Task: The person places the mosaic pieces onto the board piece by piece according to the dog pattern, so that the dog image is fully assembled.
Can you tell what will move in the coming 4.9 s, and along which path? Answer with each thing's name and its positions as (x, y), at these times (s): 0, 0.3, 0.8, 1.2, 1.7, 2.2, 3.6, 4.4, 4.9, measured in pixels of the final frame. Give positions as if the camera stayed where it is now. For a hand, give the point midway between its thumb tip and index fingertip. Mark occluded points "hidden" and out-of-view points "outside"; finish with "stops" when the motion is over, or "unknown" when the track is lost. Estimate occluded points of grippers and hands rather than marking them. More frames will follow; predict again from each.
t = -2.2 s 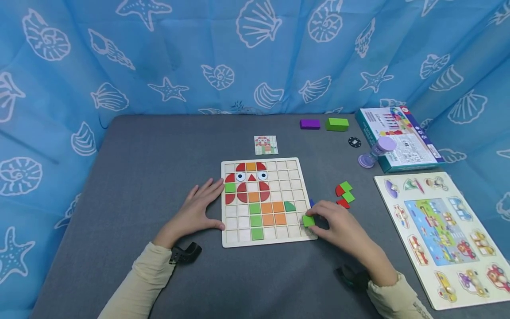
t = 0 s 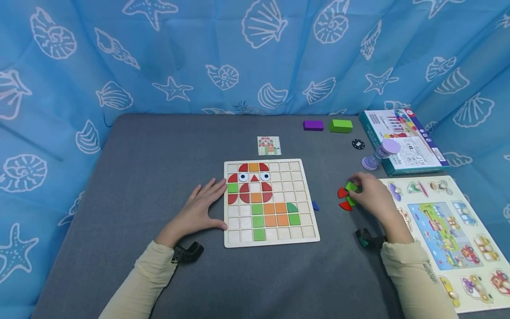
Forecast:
light green square tile: (351, 187) (316, 210) (298, 232) stops
red quarter-circle tile: (342, 193) (342, 193) (342, 193) (342, 193) (342, 193) (337, 189) (275, 175) stops
right hand: (351, 187) (320, 210) (300, 234) (299, 235) (339, 195) (339, 190) (276, 176) (344, 189) (357, 199)

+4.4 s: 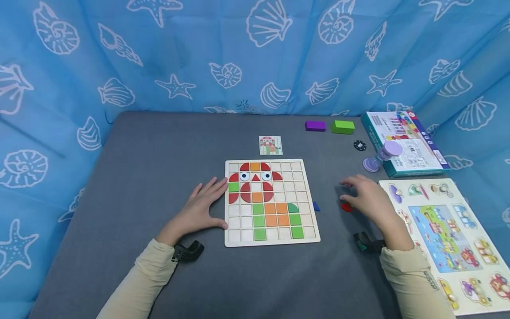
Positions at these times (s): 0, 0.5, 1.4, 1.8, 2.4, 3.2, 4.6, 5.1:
light green square tile: (355, 201) (355, 200) (282, 185) stops
red quarter-circle tile: (347, 207) (347, 207) (347, 207) (347, 207) (337, 204) (326, 199) (279, 196) (279, 196)
right hand: (345, 190) (359, 200) (285, 186) (282, 187) (337, 195) (329, 202) (314, 197) (320, 208)

